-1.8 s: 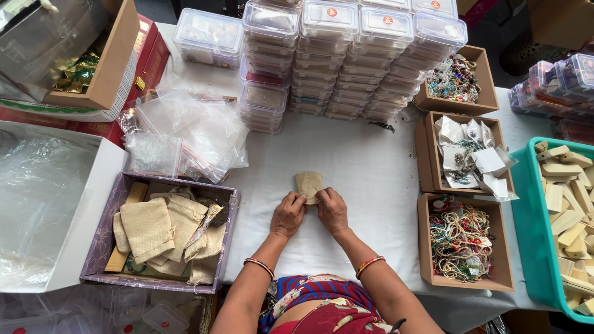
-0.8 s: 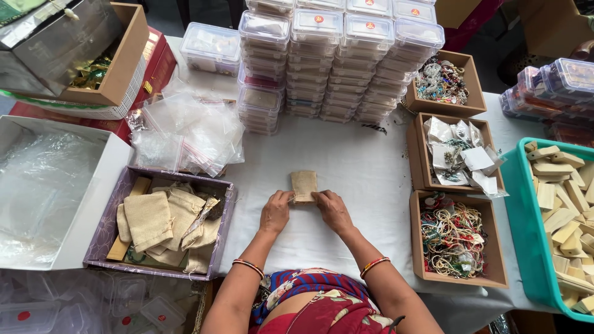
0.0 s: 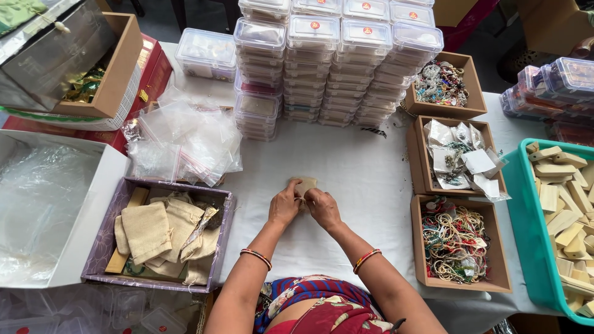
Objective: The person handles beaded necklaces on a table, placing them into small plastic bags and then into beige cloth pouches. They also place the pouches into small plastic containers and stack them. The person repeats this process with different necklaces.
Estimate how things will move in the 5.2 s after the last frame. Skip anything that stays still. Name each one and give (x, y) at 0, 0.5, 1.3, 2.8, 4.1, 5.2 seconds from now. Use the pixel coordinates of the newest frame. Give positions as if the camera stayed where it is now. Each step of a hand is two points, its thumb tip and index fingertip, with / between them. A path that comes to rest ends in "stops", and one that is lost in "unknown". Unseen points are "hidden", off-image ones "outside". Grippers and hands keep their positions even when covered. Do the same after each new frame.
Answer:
beige cloth pouch: (304, 188) (302, 188) (309, 202) (310, 200) (303, 188) (297, 198)
left hand: (298, 201)/(300, 181) (298, 206)/(307, 187) (314, 196)/(311, 168) (308, 205)/(311, 194) (301, 199)/(305, 190) (298, 205)/(297, 200)
right hand: (308, 199)/(308, 198) (306, 217)/(304, 204) (317, 189)/(315, 179) (317, 203)/(318, 202) (315, 197)/(312, 194) (308, 222)/(299, 209)

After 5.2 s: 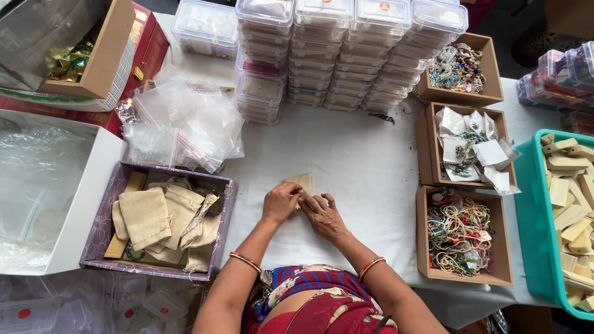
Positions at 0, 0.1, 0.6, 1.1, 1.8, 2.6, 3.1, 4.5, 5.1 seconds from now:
beige cloth pouch: (299, 186) (298, 186) (299, 186) (304, 199) (301, 205) (316, 209) (312, 212) (318, 205) (323, 207)
left hand: (300, 193)/(299, 188) (302, 197)/(301, 193) (296, 202)/(300, 196) (302, 199)/(297, 197) (301, 202)/(291, 188) (312, 198)/(315, 196) (310, 211)/(303, 204) (137, 285)/(108, 305) (290, 200)/(276, 175)
right hand: (310, 211)/(301, 198) (309, 210)/(301, 203) (305, 205)/(303, 198) (308, 201)/(309, 198) (311, 216)/(309, 204) (326, 204)/(329, 195) (318, 209)/(318, 199) (324, 203)/(325, 198) (330, 204)/(331, 195)

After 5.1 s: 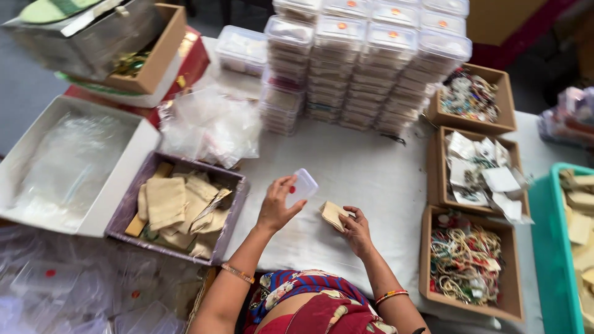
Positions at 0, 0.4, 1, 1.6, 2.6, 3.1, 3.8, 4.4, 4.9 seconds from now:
beige cloth pouch: (335, 216) (347, 210) (340, 192) (345, 181) (322, 205) (320, 205) hidden hidden hidden
small clear plastic container with red sticker: (299, 187) (318, 201) (324, 201) (323, 200) (320, 203) (322, 200) (325, 200) (320, 142) (285, 86)
left hand: (303, 202)/(294, 176) (301, 200)/(299, 175) (319, 211)/(319, 185) (317, 216)/(305, 189) (315, 222)/(312, 181) (315, 218)/(307, 177) (316, 218)/(321, 194) (319, 212)/(315, 191) (315, 210)/(314, 202)
right hand: (342, 214)/(344, 207) (355, 211)/(360, 207) (335, 216)/(338, 200) (342, 194)/(343, 189) (330, 202)/(337, 194) (322, 210)/(324, 205) (334, 217)/(335, 198) (330, 161)/(335, 147) (290, 108)/(295, 92)

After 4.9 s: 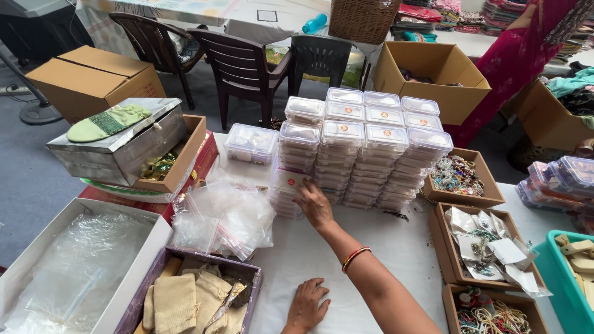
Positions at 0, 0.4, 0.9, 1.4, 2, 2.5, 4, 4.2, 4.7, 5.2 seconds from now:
short black beaded strand: hidden hidden hidden hidden hidden (511, 329) (340, 279) (337, 279) (344, 276) (338, 275)
left hand: (327, 302)/(325, 293) (326, 302)/(324, 292) (320, 298)/(318, 288) (319, 298)/(318, 289) (320, 298)/(318, 289) (319, 299)/(317, 289) (308, 282)/(312, 281) (317, 289)/(317, 268) (324, 297)/(321, 273) (324, 298)/(319, 272)
right hand: (294, 199)/(297, 184) (345, 275)/(350, 260) (534, 329)/(542, 328) outside/(478, 332) outside (522, 328)/(518, 328) (371, 290)/(367, 284) (341, 291)/(343, 273) (362, 291)/(373, 269) (332, 301)/(342, 273)

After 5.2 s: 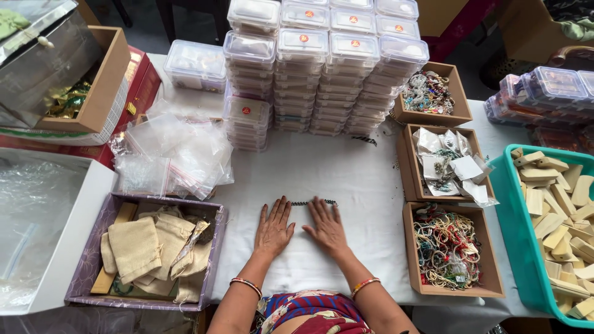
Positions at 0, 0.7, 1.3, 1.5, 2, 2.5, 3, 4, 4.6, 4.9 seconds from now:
short black beaded strand: (307, 203) (310, 199) (308, 207) (309, 206) (310, 214) (313, 217) (310, 219) (319, 218) (312, 213) (324, 218)
left hand: (294, 225)/(288, 201) (295, 225)/(291, 202) (295, 225)/(292, 204) (294, 225)/(289, 204) (287, 220)/(286, 212) (283, 218)/(287, 214) (306, 233)/(296, 206) (309, 223)/(314, 227) (312, 212)/(311, 208) (320, 221)/(325, 224)
right hand: (302, 226)/(311, 200) (303, 220)/(314, 196) (308, 218)/(312, 199) (300, 225)/(306, 203) (336, 216)/(335, 213) (344, 215)/(337, 215) (316, 231)/(326, 206) (320, 216)/(322, 213) (317, 228)/(317, 221) (330, 212)/(328, 206)

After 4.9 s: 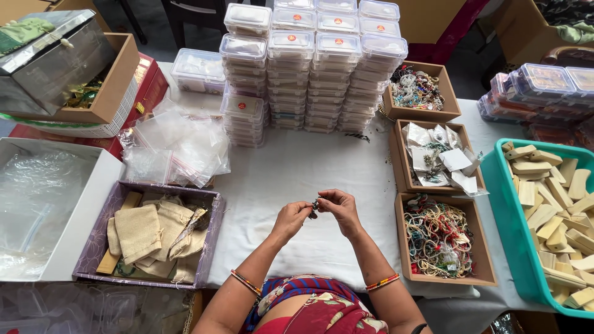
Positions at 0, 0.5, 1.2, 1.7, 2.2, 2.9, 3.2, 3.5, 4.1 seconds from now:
dark beaded necklace with cream pendant: hidden hidden hidden hidden hidden (397, 99) (318, 201) (320, 199) (325, 192)
left hand: (311, 207)/(316, 211) (313, 203)/(315, 205) (305, 206)/(299, 197) (316, 195)/(305, 179) (320, 200)/(310, 183) (307, 211)/(296, 197) (281, 188)/(276, 183) (315, 213)/(311, 196) (315, 182)/(318, 175)
right hand: (320, 199)/(319, 194) (318, 199)/(317, 198) (423, 209)/(434, 200) (432, 103)/(433, 101) (440, 85)/(445, 79) (422, 72)/(419, 63) (363, 159)/(363, 149) (324, 206)/(327, 200) (349, 196)/(347, 190)

